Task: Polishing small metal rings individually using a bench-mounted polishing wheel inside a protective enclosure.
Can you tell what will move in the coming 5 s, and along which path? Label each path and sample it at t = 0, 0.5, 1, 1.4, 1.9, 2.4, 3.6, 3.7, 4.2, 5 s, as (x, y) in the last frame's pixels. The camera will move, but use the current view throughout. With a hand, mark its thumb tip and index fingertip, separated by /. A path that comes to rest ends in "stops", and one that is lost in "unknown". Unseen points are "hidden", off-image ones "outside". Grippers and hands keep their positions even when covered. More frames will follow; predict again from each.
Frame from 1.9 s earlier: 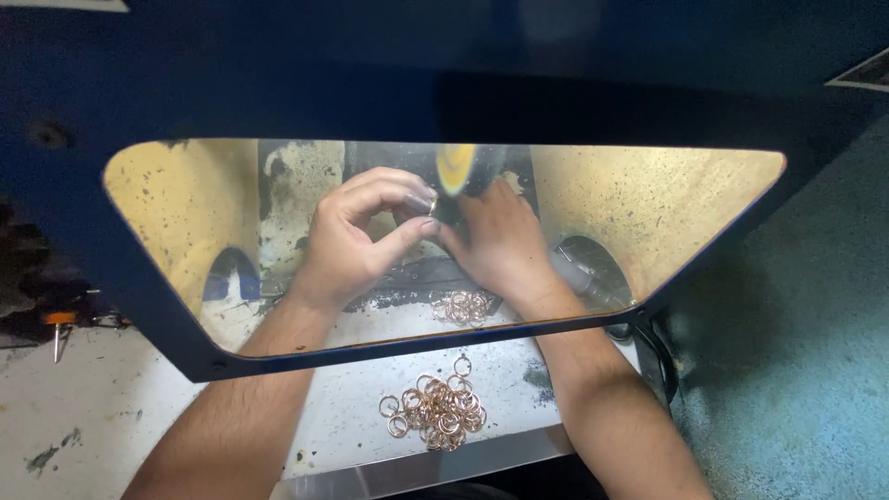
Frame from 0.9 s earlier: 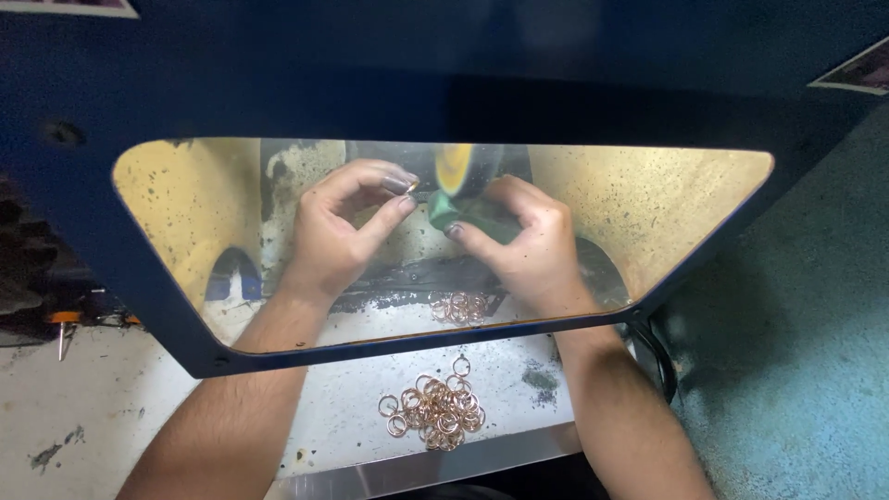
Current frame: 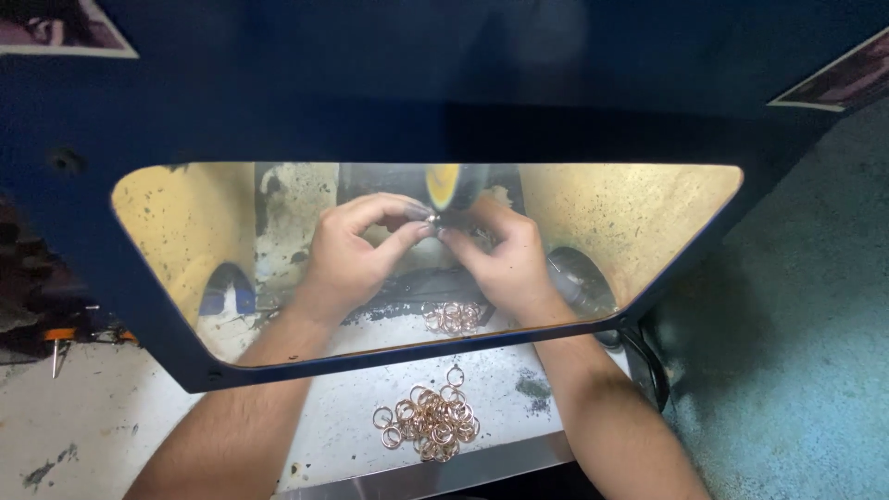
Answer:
small rose-gold metal ring: (433, 219) (442, 217) (444, 214) (448, 213) (449, 212) (461, 232) (458, 235) (456, 228) (440, 209) (435, 217)
left hand: (430, 224)/(431, 216) (438, 212)/(444, 209) (437, 206)/(439, 211) (443, 210)/(439, 214) (451, 211)/(445, 216) (463, 232)/(455, 233) (453, 239)/(452, 236) (450, 232)/(449, 228) (442, 213)/(445, 212) (437, 223)/(437, 217)
right hand: (439, 226)/(437, 207) (450, 213)/(434, 215) (446, 212)/(431, 214) (451, 213)/(431, 217) (455, 213)/(432, 217) (462, 227)/(450, 224) (461, 234)/(455, 224) (463, 225)/(459, 214) (443, 214)/(436, 214) (435, 225)/(433, 220)

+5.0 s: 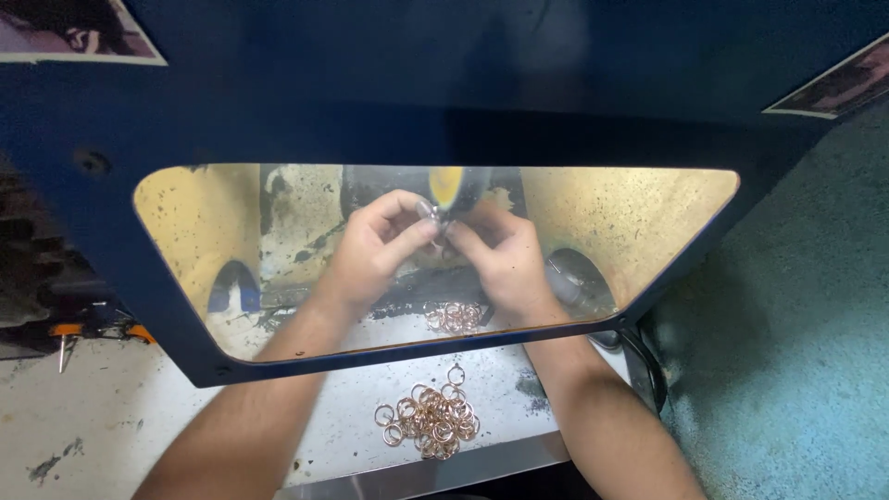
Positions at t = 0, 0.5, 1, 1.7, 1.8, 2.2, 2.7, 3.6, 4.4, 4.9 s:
small rose-gold metal ring: (438, 217) (438, 207) (443, 215) (438, 207) (434, 203) (444, 221) (449, 230) (443, 228) (454, 228) (449, 216)
left hand: (440, 222)/(440, 217) (445, 215)/(449, 212) (441, 219)/(439, 218) (444, 215)/(443, 213) (441, 211)/(441, 211) (440, 225)/(438, 222) (449, 235)/(445, 229) (441, 233)/(444, 241) (450, 243)/(447, 232) (446, 219)/(452, 219)
right hand: (438, 224)/(435, 219) (447, 215)/(439, 215) (446, 213)/(439, 211) (448, 220)/(439, 217) (445, 217)/(436, 218) (455, 229)/(451, 222) (457, 228)/(455, 222) (463, 237)/(457, 228) (456, 222)/(453, 211) (448, 216)/(440, 218)

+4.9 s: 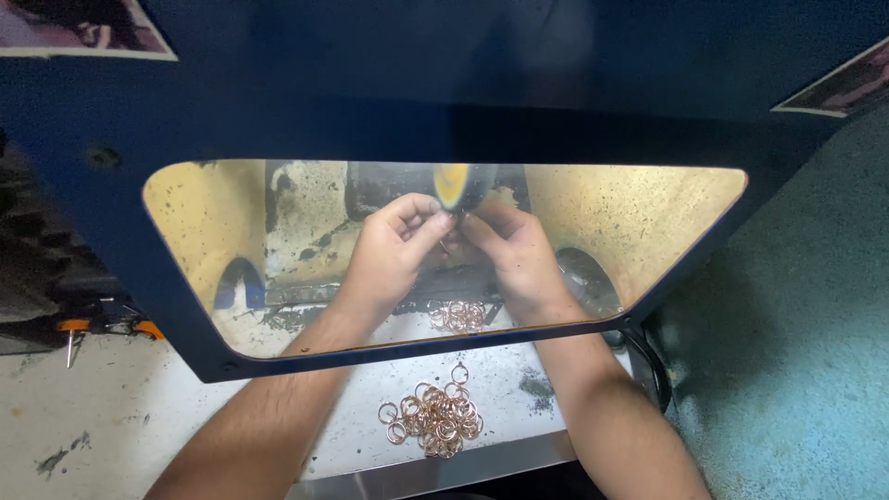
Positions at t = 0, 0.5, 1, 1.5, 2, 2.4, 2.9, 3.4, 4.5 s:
small rose-gold metal ring: (454, 215) (452, 220) (445, 219) (442, 205) (451, 219) (448, 223) (444, 206) (453, 216) (452, 238)
left hand: (451, 218)/(456, 219) (447, 226)/(444, 220) (445, 228)/(441, 216) (447, 212)/(448, 211) (450, 220)/(446, 216) (450, 229)/(443, 213) (448, 215)/(447, 210) (448, 216)/(450, 214) (450, 246)/(448, 244)
right hand: (452, 215)/(445, 218) (453, 216)/(448, 213) (453, 220)/(449, 221) (450, 212)/(440, 219) (449, 220)/(439, 221) (456, 223)/(452, 218) (452, 215)/(444, 217) (455, 219)/(443, 221) (461, 241)/(459, 234)

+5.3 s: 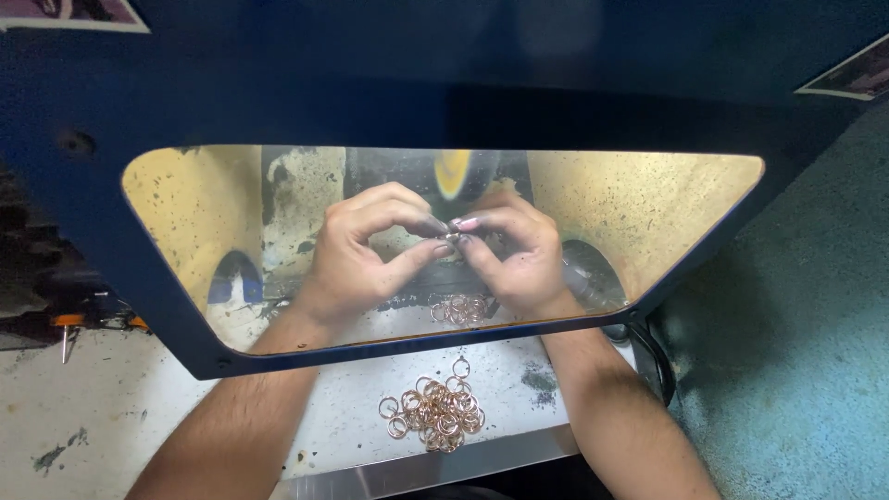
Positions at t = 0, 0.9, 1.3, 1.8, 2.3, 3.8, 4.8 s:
small rose-gold metal ring: (453, 232) (449, 231) (449, 229) (450, 226) (453, 221) (463, 211) (457, 212)
left hand: (449, 240)/(447, 233) (444, 237)/(442, 225) (443, 233)/(440, 224) (444, 227)/(442, 222) (443, 219)/(445, 209) (445, 215)/(461, 213) (430, 212)/(454, 214)

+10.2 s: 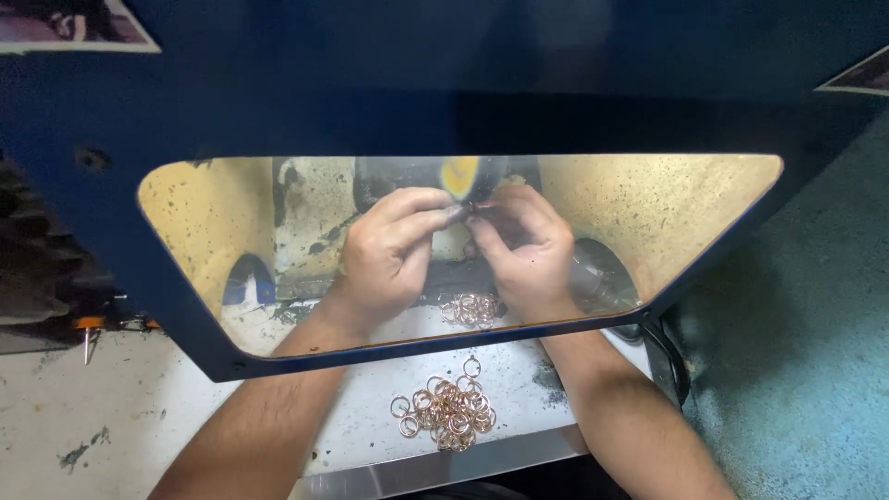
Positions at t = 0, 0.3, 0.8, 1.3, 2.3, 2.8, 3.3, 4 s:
small rose-gold metal ring: (468, 210) (468, 213) (469, 210) (469, 214) (470, 211) (473, 214) (454, 219) (458, 244)
left hand: (427, 210)/(463, 220) (430, 211)/(461, 218) (423, 210)/(463, 221) (425, 211)/(464, 222) (422, 212)/(462, 222) (428, 220)/(461, 228) (446, 217)/(452, 215) (456, 252)/(448, 232)
right hand: (466, 218)/(471, 210) (467, 219)/(471, 211) (466, 219)/(470, 212) (465, 220)/(470, 212) (472, 216)/(474, 210) (471, 220)/(475, 213) (461, 229)/(460, 219) (464, 247)/(462, 241)

